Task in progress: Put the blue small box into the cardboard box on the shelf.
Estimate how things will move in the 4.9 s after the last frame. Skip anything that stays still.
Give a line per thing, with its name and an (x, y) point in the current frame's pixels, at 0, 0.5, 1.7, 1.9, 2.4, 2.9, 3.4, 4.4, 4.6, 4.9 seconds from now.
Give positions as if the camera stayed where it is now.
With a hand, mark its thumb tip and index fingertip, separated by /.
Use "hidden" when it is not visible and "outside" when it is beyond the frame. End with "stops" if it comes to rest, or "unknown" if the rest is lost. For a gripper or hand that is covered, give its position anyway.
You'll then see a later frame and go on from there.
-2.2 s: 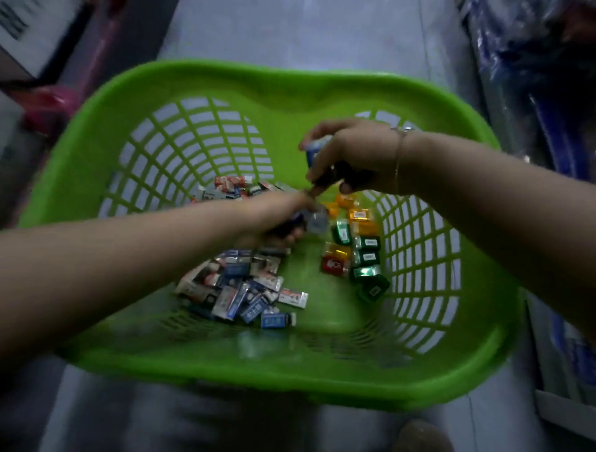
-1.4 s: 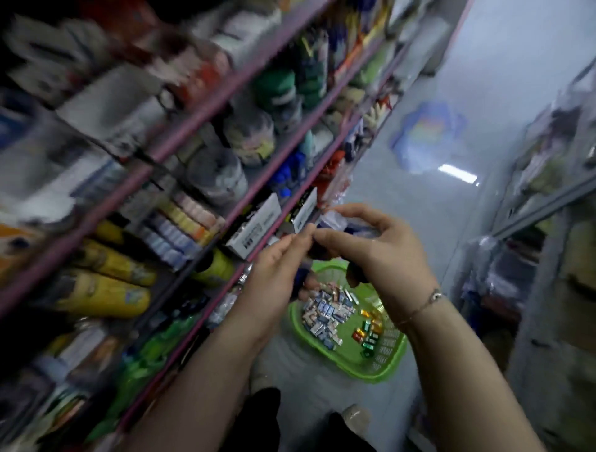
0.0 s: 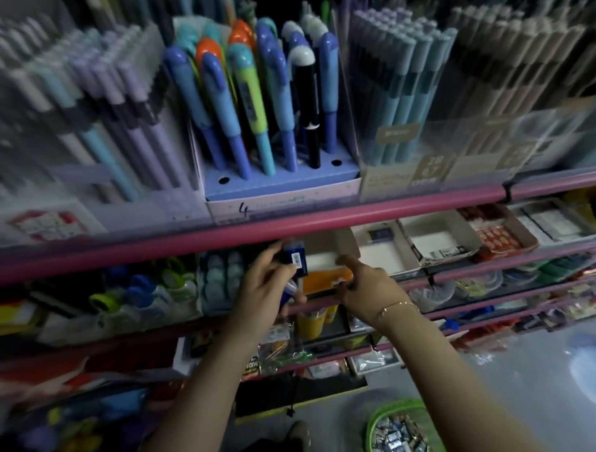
green plastic basket: (405, 431) (405, 431) (405, 431) (397, 435) (392, 406) (398, 411) stops
open cardboard box: (326, 261) (393, 277) outside outside outside outside stops
small blue box with clear cap: (295, 259) (413, 304) hidden hidden hidden outside outside outside stops
small blue box with clear cap: (287, 294) (368, 325) outside outside outside outside outside outside stops
left hand: (292, 263)/(290, 238) (412, 315)/(429, 281) outside outside outside outside outside outside stops
right hand: (342, 283)/(333, 259) (434, 369)/(439, 365) outside outside outside outside outside outside outside outside

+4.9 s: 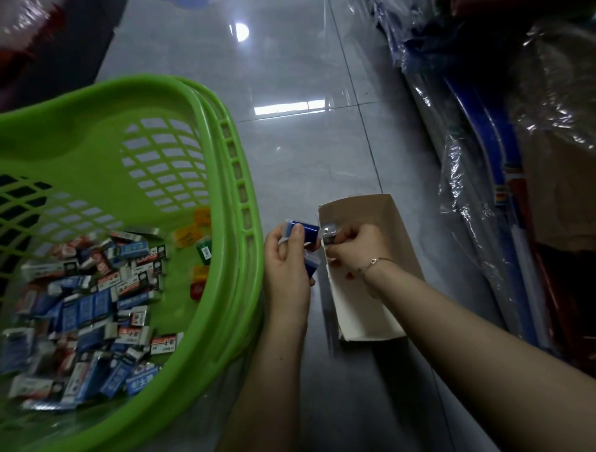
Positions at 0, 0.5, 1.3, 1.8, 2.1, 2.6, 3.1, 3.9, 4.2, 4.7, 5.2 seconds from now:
small blue box with clear cap: hidden (403, 212) (363, 229) (346, 230) (346, 225) hidden hidden (345, 226) (345, 226) (345, 226) hidden
small blue box with clear cap: (303, 232) (353, 227) (314, 232) (314, 249) (312, 249) (343, 232) (378, 234) (360, 225) (361, 222) (362, 223) hidden
small blue box with clear cap: (310, 265) (362, 260) hidden hidden hidden (344, 259) (369, 264) hidden hidden hidden (365, 244)
left hand: (295, 228)/(292, 224) (345, 210)/(360, 204) (342, 216)/(331, 206) (333, 239)/(322, 228) (335, 241)/(325, 230) (331, 206)/(335, 232) (368, 199)/(366, 227) (336, 246)/(322, 218) (334, 248)/(323, 220) (344, 241)/(327, 218) (337, 195)/(370, 224)
right hand: (329, 250)/(334, 245) (414, 215)/(396, 176) (371, 226)/(365, 214) (346, 237)/(348, 221) (335, 233)/(345, 222) (357, 244)/(342, 219) (376, 237)/(367, 218) (366, 232)/(370, 217) (370, 233)/(374, 217) (369, 235)/(373, 213) (369, 255)/(348, 228)

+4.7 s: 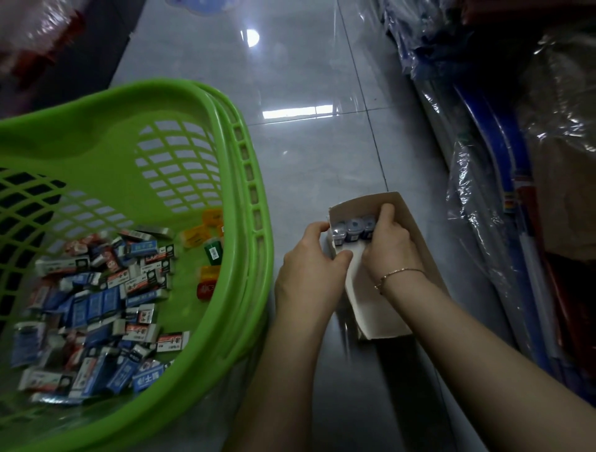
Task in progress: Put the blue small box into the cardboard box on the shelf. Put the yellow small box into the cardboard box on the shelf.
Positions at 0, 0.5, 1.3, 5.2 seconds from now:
small blue box with clear cap: hidden (372, 248) (378, 233) hidden
left hand: (351, 245)/(334, 221) (345, 199)/(378, 228) (364, 246)/(369, 228) (199, 244)/(196, 215)
right hand: (376, 239)/(380, 217) (376, 259)/(356, 231) (384, 235)/(383, 220) (208, 248)/(217, 197)

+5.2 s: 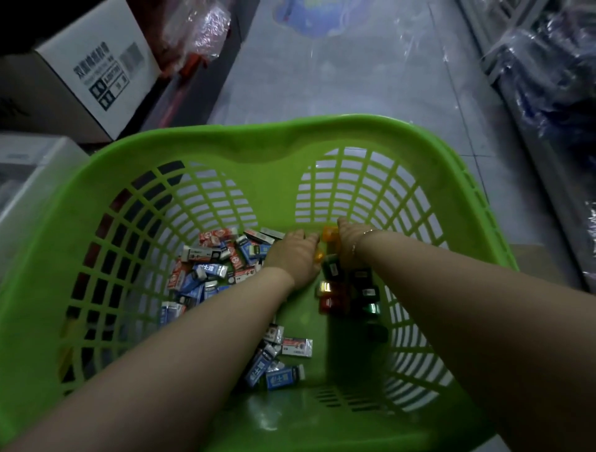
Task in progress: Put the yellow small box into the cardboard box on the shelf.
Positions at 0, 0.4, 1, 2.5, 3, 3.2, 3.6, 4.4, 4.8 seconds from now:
small yellow box with clear cap: hidden hidden hidden (593, 276) (576, 274) (581, 275) (587, 273) (557, 313) (499, 290)
small yellow box with clear cap: hidden hidden hidden outside outside outside outside outside (524, 297)
small yellow box with clear cap: hidden hidden hidden (522, 286) (511, 280) (511, 275) (508, 277) (513, 294) (458, 279)
left hand: (321, 257)/(316, 228) (323, 250)/(331, 218) (332, 226)/(335, 215) (588, 282)/(556, 261) (569, 267)/(545, 268) (566, 263)/(545, 276) (560, 270)/(555, 263) (566, 294)/(544, 281) (498, 277)/(472, 269)

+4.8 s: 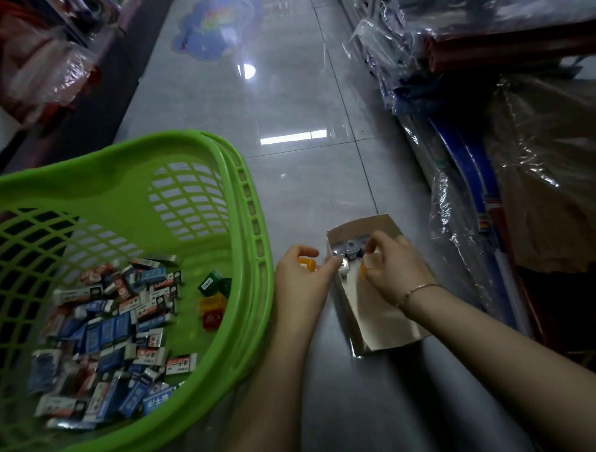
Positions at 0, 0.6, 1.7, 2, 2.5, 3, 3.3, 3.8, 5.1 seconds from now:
open cardboard box: (377, 284) (377, 284) (377, 284) (377, 284) (377, 284) (377, 284) (377, 284) (377, 284) (391, 281)
small yellow box with clear cap: (368, 267) (357, 260) hidden hidden (355, 269) stops
small yellow box with clear cap: hidden hidden (367, 218) (370, 218) (385, 247) (371, 265) (371, 260) (373, 257) (382, 262)
small yellow box with clear cap: hidden hidden (350, 257) (355, 258) hidden hidden hidden (333, 264) hidden
small yellow box with clear cap: (307, 264) (316, 259) hidden hidden (301, 251) (325, 267) (324, 267) (305, 252) (336, 263)
left hand: (340, 254)/(321, 251) (343, 259)/(335, 258) (355, 225)/(367, 226) (357, 216)/(375, 230) (333, 240)/(316, 238) (355, 268)/(340, 255) (352, 269)/(341, 255) (338, 231)/(335, 237) (361, 266)/(344, 232)
right hand: (365, 257)/(366, 248) (354, 260)/(363, 251) (379, 198)/(351, 196) (376, 195)/(367, 202) (383, 237)/(387, 234) (375, 265)/(378, 249) (378, 259)/(380, 244) (373, 252)/(375, 243) (389, 265)/(387, 249)

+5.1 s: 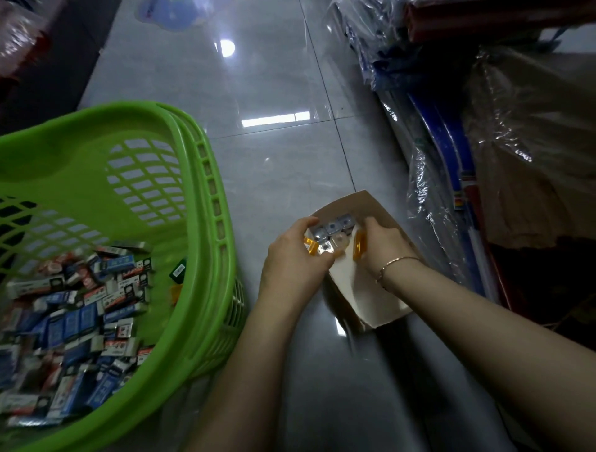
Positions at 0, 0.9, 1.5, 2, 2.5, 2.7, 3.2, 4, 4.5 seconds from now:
open cardboard box: (367, 262) (353, 285) stops
small yellow box with clear cap: (359, 243) hidden hidden (343, 259) (343, 259) (343, 259) (343, 259) hidden hidden
small yellow box with clear cap: hidden (346, 225) (341, 229) (352, 246) hidden hidden hidden hidden hidden
small yellow box with clear cap: hidden hidden hidden hidden hidden hidden (307, 228) (337, 262) (325, 278)
small yellow box with clear cap: (311, 245) (311, 238) (301, 245) (297, 257) (297, 258) (281, 244) (297, 251) (290, 248) (291, 268)
left hand: (336, 247)/(320, 213) (350, 231)/(344, 228) (335, 238)/(331, 238) (312, 260)/(302, 248) (316, 257)/(303, 244) (311, 234)/(297, 229) (292, 196)/(314, 201) (325, 236)/(320, 235) (317, 260)/(311, 257)
right hand: (366, 246)/(365, 230) (342, 211)/(344, 213) (344, 232)/(343, 221) (343, 244)/(334, 240) (350, 246)/(343, 238) (352, 246)/(346, 232) (311, 249)/(309, 223) (326, 259)/(323, 236) (319, 274)/(320, 262)

